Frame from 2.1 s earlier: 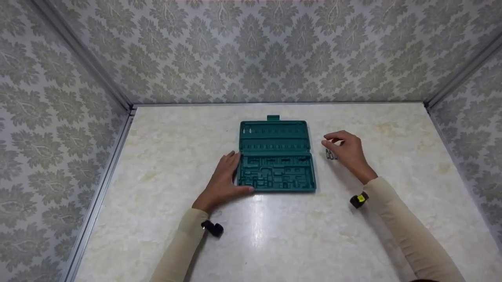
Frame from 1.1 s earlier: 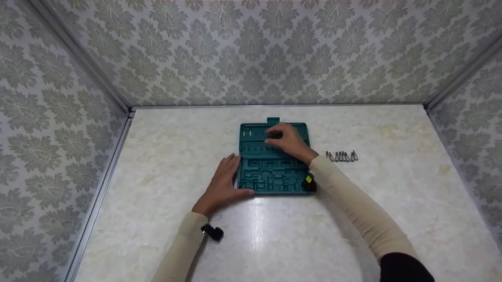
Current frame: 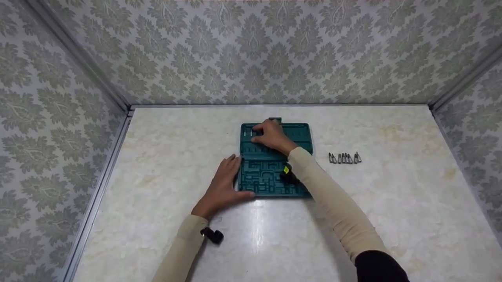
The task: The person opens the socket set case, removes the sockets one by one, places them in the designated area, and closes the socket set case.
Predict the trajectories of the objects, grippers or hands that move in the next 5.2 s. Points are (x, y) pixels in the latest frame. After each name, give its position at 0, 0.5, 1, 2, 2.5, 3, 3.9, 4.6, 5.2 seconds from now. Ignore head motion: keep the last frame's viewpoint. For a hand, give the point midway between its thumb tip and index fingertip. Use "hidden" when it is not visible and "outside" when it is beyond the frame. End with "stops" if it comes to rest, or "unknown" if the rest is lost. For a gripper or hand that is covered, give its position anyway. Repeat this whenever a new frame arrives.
small metal bit socket: (252, 133) (251, 133) (252, 134) (277, 140) (323, 145) (359, 151) (360, 157) stops
right hand: (248, 132) (247, 131) (246, 131) (272, 139) (317, 146) (353, 151) (355, 153) (356, 150) (309, 141)

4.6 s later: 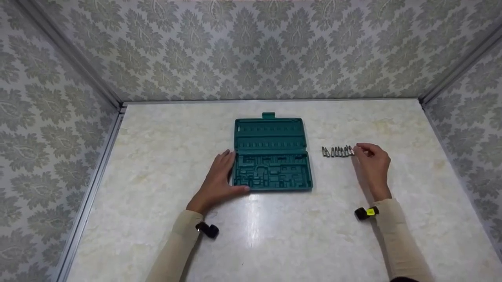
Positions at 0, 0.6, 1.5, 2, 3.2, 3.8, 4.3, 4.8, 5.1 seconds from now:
small metal bit socket: (239, 129) (239, 129) (239, 129) (239, 129) (239, 128) (238, 124) (259, 122) (299, 129) (325, 132)
right hand: (349, 144) (302, 135) (253, 133) (242, 128) (234, 126) (234, 123) (253, 124) (293, 129) (318, 132)

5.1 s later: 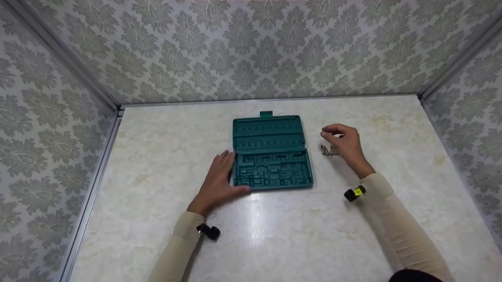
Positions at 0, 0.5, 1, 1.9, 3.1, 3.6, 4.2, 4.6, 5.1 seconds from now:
small metal bit socket: (323, 130) (351, 139) (357, 149) (354, 147) hidden hidden hidden hidden hidden
right hand: (317, 131) (344, 138) (352, 145) (349, 145) (307, 123) (291, 117) (292, 110) (296, 108) (300, 113)

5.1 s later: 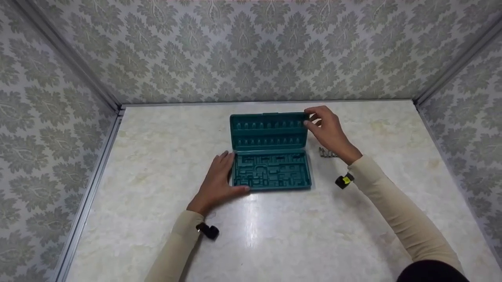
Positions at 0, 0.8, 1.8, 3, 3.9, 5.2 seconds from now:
green plastic socket set case: (271, 153) (271, 159) (271, 166) (272, 167) stops
right hand: (299, 115) (304, 132) (303, 154) (302, 164) (301, 172) (268, 180)

